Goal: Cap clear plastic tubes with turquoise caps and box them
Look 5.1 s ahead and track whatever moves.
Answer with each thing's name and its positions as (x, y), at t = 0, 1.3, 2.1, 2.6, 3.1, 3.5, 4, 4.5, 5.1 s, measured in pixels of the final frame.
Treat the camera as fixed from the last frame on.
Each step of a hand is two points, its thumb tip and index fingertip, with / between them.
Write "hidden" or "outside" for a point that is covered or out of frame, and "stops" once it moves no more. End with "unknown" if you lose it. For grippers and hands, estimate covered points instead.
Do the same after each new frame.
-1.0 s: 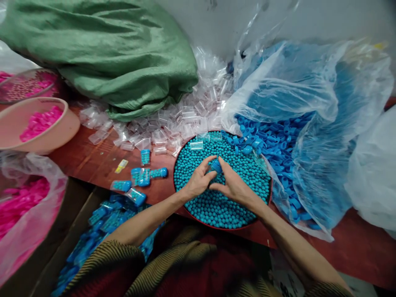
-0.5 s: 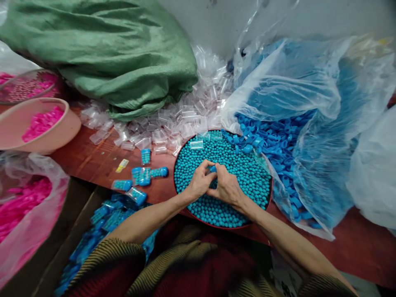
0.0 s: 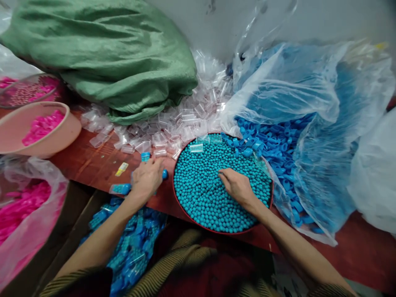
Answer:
clear plastic tube: hidden (221, 166) (222, 164) (225, 160) (222, 161) (214, 170) (216, 172) stops
left hand: (165, 167)/(165, 160) (219, 172)/(222, 172) (232, 169)/(229, 166) (232, 164)/(228, 162) (229, 164)/(227, 159) (221, 169)/(220, 167) (221, 172)/(221, 167) (222, 173)/(223, 161) (222, 177)/(224, 164)
right hand: (222, 174)/(219, 170) (235, 169)/(234, 168) (239, 163)/(236, 157) (234, 161)/(228, 158) (235, 161)/(231, 154) (237, 171)/(233, 168) (226, 173)/(220, 171) (228, 176)/(221, 173) (227, 176)/(222, 175)

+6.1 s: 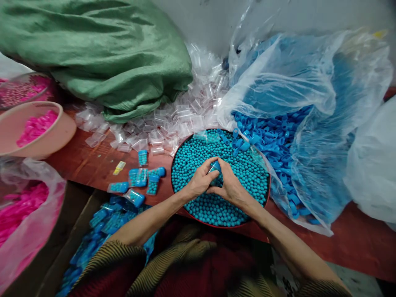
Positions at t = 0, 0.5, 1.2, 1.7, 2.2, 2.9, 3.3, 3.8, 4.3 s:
clear plastic tube: (214, 170) (209, 173) (141, 175) stops
clear plastic tube: hidden hidden hidden hidden (228, 156) (212, 162) (207, 165) (210, 167) (214, 170)
left hand: (220, 172)/(220, 159) (213, 174)/(215, 170) (191, 161)/(192, 152) (206, 173)/(204, 163) (229, 160)/(228, 161) (218, 162)/(218, 159) (213, 167)/(212, 164) (214, 172)/(216, 161) (216, 177)/(219, 162)
right hand: (208, 184)/(215, 159) (202, 188)/(207, 165) (210, 147)/(207, 145) (232, 156)/(226, 152) (240, 148)/(242, 141) (223, 161)/(225, 156) (228, 167)/(227, 168) (220, 167)/(218, 165) (222, 171)/(225, 174)

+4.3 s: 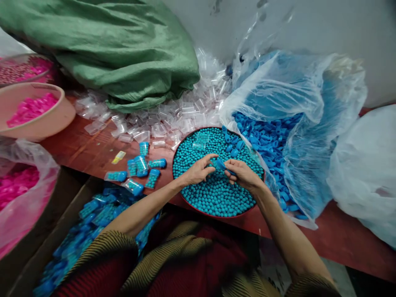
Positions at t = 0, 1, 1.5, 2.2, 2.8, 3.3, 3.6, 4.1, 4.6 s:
clear plastic tube: (214, 163) (214, 169) (216, 168) (215, 174) (214, 170) (213, 172) (212, 173) (163, 163) (167, 167)
turquoise plastic cap: (220, 164) (219, 168) (221, 167) (219, 173) (218, 169) (215, 169) (212, 171) (168, 163) hidden
left hand: (216, 170)/(219, 157) (215, 172)/(223, 162) (218, 172)/(225, 160) (221, 182)/(225, 170) (217, 176)/(218, 163) (219, 175)/(219, 167) (220, 175)/(218, 171) (166, 155)/(167, 148) (200, 147)/(194, 143)
right hand: (223, 163)/(225, 168) (219, 171)/(223, 174) (224, 170)/(227, 175) (222, 176)/(228, 182) (222, 168)/(219, 165) (206, 184)/(212, 165) (203, 186)/(210, 167) (215, 166)/(211, 161) (202, 138)/(198, 132)

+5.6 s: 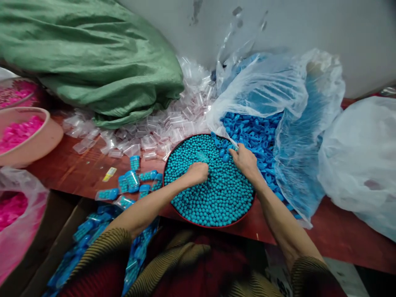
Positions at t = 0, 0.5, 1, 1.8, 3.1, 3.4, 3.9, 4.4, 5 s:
clear plastic tube: (205, 173) (212, 165) (206, 165) (200, 167) (204, 173) (204, 173) (201, 170) (204, 175) (203, 175)
left hand: (206, 176)/(205, 177) (223, 167)/(220, 167) (213, 166)/(212, 164) (206, 168)/(204, 166) (211, 173)/(211, 169) (209, 172)/(209, 169) (207, 171)/(207, 167) (209, 178)/(211, 166) (211, 176)/(208, 168)
right hand: (231, 150)/(235, 147) (224, 156)/(224, 151) (218, 162)/(215, 156) (216, 165)/(213, 158) (213, 171)/(209, 171) (212, 173)/(212, 178) (226, 165)/(225, 157) (212, 176)/(206, 171) (218, 172)/(215, 161)

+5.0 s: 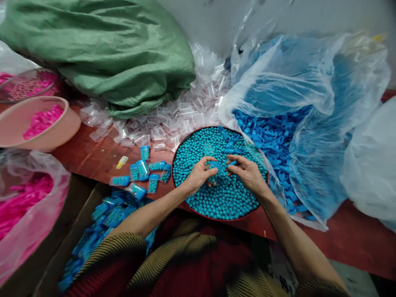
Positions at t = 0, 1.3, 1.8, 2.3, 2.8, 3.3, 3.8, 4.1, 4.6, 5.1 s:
clear plastic tube: (212, 168) (161, 166) (157, 165) stops
clear plastic tube: (209, 149) (209, 149) (209, 149) (209, 165) (230, 162) (225, 157) (218, 159) (212, 158) (214, 161) (213, 165)
turquoise plastic cap: (215, 166) (168, 167) (163, 162) stops
turquoise plastic cap: hidden hidden hidden hidden hidden (234, 152) (224, 157) (229, 153) (222, 158) (217, 162)
left hand: (220, 169)/(217, 161) (164, 167)/(166, 160) (205, 154)/(215, 153) (211, 171)/(211, 167) (232, 166)/(234, 164) (232, 162)/(230, 156) (223, 162)/(222, 157) (218, 163)/(216, 159) (217, 162)/(213, 159) (219, 168)/(219, 156)
right hand: (228, 165)/(225, 155) (216, 173)/(212, 168) (229, 147)/(236, 145) (227, 150)/(227, 147) (238, 153)/(239, 151) (236, 158)/(230, 149) (227, 159)/(221, 154) (230, 158)/(225, 151) (228, 161)/(223, 159) (222, 165)/(217, 165)

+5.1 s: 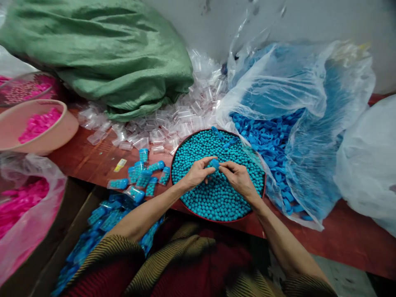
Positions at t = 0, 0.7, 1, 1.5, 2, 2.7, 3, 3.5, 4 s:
bead-filled clear tube with blue cap: (144, 155) (144, 155) (144, 155) (144, 155) (144, 155) (135, 164) hidden hidden hidden
left hand: (217, 170)/(217, 158) (215, 170)/(215, 158) (217, 169)/(216, 160) (215, 170)/(217, 165) (162, 176)/(158, 164) (141, 176)/(143, 167) (106, 199)/(107, 199) (129, 159)/(120, 152) (159, 130)/(155, 126)
right hand: (220, 167)/(215, 167) (218, 164)/(214, 154) (204, 180)/(212, 155) (203, 180)/(211, 159) (208, 176)/(208, 165) (147, 179)/(147, 177) (117, 214)/(117, 212) (166, 164)/(162, 157) (180, 133)/(182, 124)

